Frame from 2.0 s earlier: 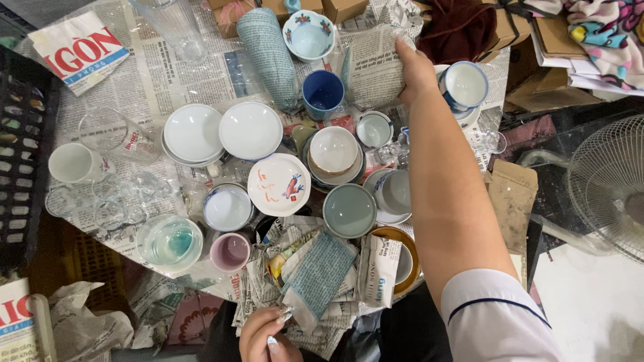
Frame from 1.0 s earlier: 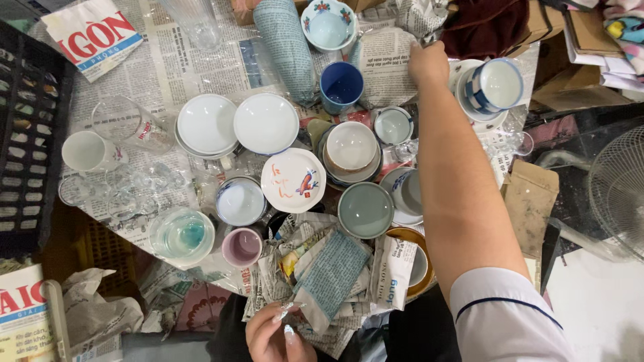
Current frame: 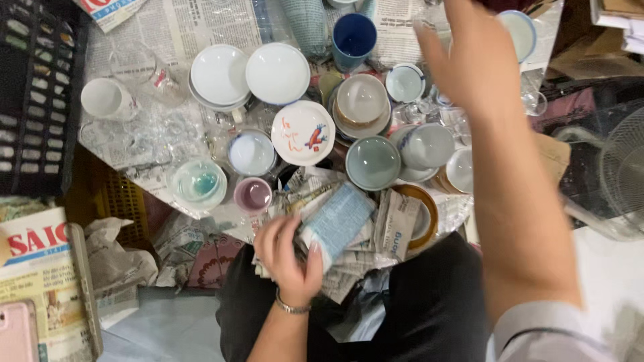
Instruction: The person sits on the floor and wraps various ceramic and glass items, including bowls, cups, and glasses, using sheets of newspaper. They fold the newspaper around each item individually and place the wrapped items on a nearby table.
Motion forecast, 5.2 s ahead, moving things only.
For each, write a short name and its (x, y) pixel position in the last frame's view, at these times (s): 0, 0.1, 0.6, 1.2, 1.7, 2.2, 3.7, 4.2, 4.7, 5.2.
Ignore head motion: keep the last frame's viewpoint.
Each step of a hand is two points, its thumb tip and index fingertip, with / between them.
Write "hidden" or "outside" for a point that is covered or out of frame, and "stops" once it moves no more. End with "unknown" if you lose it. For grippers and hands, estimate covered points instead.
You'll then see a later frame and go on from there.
gray-green ceramic dish: (373, 163) (373, 163) (373, 163) (373, 163) (367, 167) (315, 198) (364, 171) stops
newspaper sheet with blue headline: (396, 223) (396, 223) (396, 223) (396, 223) (396, 223) (396, 223) (396, 223) (388, 214) (392, 230) (392, 330)
left hand: (316, 241)/(295, 217) (325, 231)/(307, 203) (290, 224)/(264, 207) (323, 225)/(318, 209) (336, 209)/(331, 194) (300, 195)/(304, 184) (334, 208)/(334, 193) (361, 283)/(364, 270) (365, 327)/(366, 314) (368, 351)/(361, 320)
right hand: (421, 37)/(443, 4) (438, 135)/(455, 95) (385, 225)/(400, 190) (381, 200)/(369, 178) (375, 198)/(370, 188) (358, 239)/(357, 219) (375, 198)/(386, 173) (372, 253)/(405, 209) (425, 236)/(425, 229) (423, 310)/(424, 308)

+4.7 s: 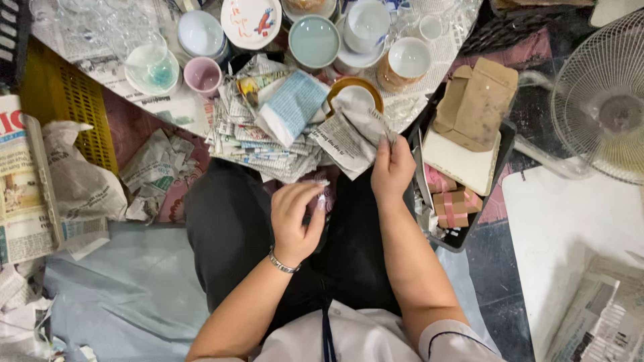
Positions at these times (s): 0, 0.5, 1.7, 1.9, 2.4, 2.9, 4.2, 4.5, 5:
blue and white patterned cup: (366, 23) (366, 23) (366, 23) (366, 23) (366, 23) (366, 23) (366, 23) (366, 23) (354, 34)
newspaper sheet with blue headline: (352, 136) (351, 217) (351, 239) (354, 228) (365, 234) (335, 226) (339, 220) (336, 218) (346, 221)
left hand: (322, 203)/(321, 186) (325, 226)/(319, 200) (311, 224)/(321, 214) (301, 215)/(301, 199) (303, 234)/(303, 213) (393, 254)/(392, 229) (397, 273)/(405, 237) (400, 276)/(405, 240) (397, 272)/(412, 239)
right hand: (383, 139)/(383, 134) (383, 210)/(384, 209) (368, 267)/(369, 270) (392, 267)/(398, 270) (416, 279)/(406, 267) (400, 288)/(397, 249) (307, 62)/(306, 25) (306, 59)/(307, 25) (350, 41)/(360, 21)

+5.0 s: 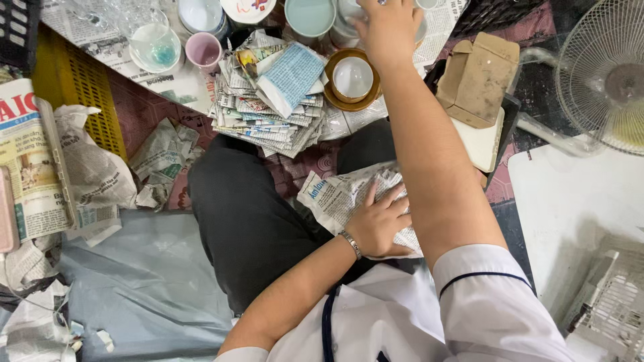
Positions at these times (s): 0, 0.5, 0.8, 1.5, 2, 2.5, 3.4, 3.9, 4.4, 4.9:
blue and white patterned cup: (354, 10) (365, 145) (374, 246) (397, 228) (386, 204) (384, 198) (385, 200) (377, 206) (373, 200) (376, 206)
newspaper sheet with blue headline: (352, 201) (353, 200) (366, 174) (356, 179) (356, 181) (360, 182) (364, 183) (385, 183) (371, 203) (361, 177)
left hand: (404, 249)/(418, 216) (395, 251)/(415, 218) (387, 229)/(419, 210) (372, 265)/(398, 202) (393, 230)/(373, 181) (396, 225)/(371, 174) (392, 226)/(374, 176) (386, 233)/(371, 181) (378, 231)/(374, 181) (367, 237)/(364, 180)

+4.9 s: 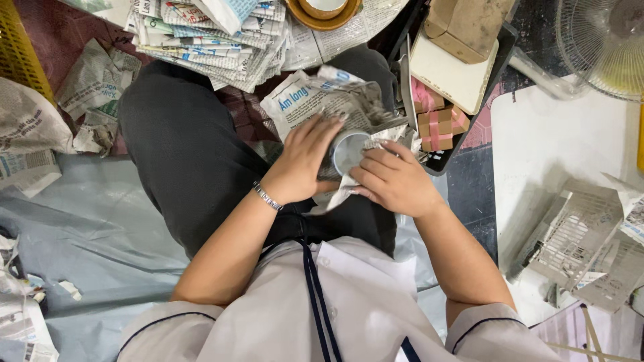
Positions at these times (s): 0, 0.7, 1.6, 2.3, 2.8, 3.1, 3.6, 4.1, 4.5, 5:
newspaper sheet with blue headline: (335, 119) (327, 129) (336, 118) (334, 123) (331, 119) (335, 125) (356, 121) (355, 135) (348, 141) (350, 135)
left hand: (341, 188)/(338, 123) (323, 200)/(322, 189) (356, 145)/(355, 133) (323, 168)/(290, 141) (324, 144)/(329, 141) (322, 144)/(333, 132) (345, 146)/(354, 121) (331, 150)/(344, 122) (332, 150)/(344, 122) (333, 148)/(347, 129)
right hand: (356, 189)/(352, 170) (343, 200)/(346, 168) (343, 183)/(348, 167) (348, 180)/(350, 166) (351, 181)/(354, 170) (352, 179)/(354, 168) (353, 180)/(354, 169) (363, 175)/(415, 151) (372, 153)/(369, 129) (366, 153)/(382, 111)

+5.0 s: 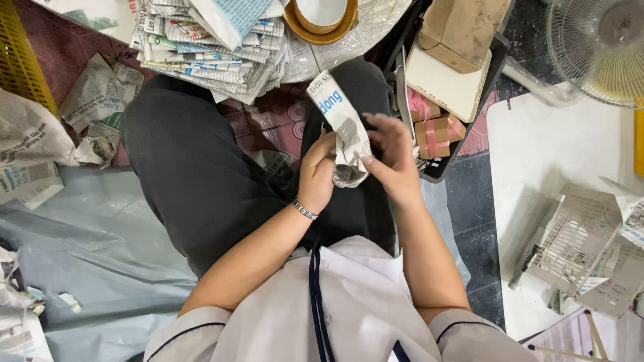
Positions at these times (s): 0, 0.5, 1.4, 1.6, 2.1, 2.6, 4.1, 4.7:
newspaper sheet with blue headline: (347, 143) (346, 149) (347, 160) (359, 165) (368, 160) (360, 153) (347, 181) (335, 176)
left hand: (331, 155)/(345, 137) (340, 155)/(329, 125) (346, 152)/(350, 117) (352, 150)/(362, 128) (358, 153)/(374, 141) (358, 142)/(370, 140) (361, 190)/(352, 164) (315, 144)/(339, 137)
right hand: (364, 160)/(378, 118) (358, 156)/(349, 122) (363, 163)/(353, 168) (373, 174)/(356, 166) (348, 209)/(359, 181) (348, 193)/(351, 174) (374, 169)/(352, 146) (311, 222)/(331, 166)

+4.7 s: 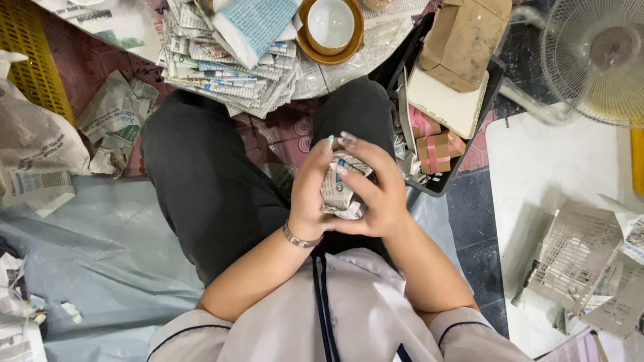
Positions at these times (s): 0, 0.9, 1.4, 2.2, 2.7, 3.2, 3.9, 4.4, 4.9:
newspaper sheet with blue headline: (344, 183) (332, 170) (354, 159) outside outside outside outside hidden hidden
newspaper sheet with light blue panel: (254, 28) (254, 28) (254, 28) (254, 28) (254, 28) (254, 28) (272, 29) (283, 29) (296, 31)
left hand: (326, 153)/(348, 147) (315, 140)/(322, 117) (322, 164)/(326, 123) (320, 170)/(339, 167) (313, 169)/(329, 157) (311, 162)/(332, 155) (261, 73)/(245, 42) (291, 125)/(297, 72) (284, 104)/(257, 63)
right hand: (322, 226)/(342, 172) (324, 180)/(328, 151) (373, 152)/(364, 133) outside outside outside (308, 65)/(303, 41) (294, 124)/(324, 49) (345, 97)/(333, 100)

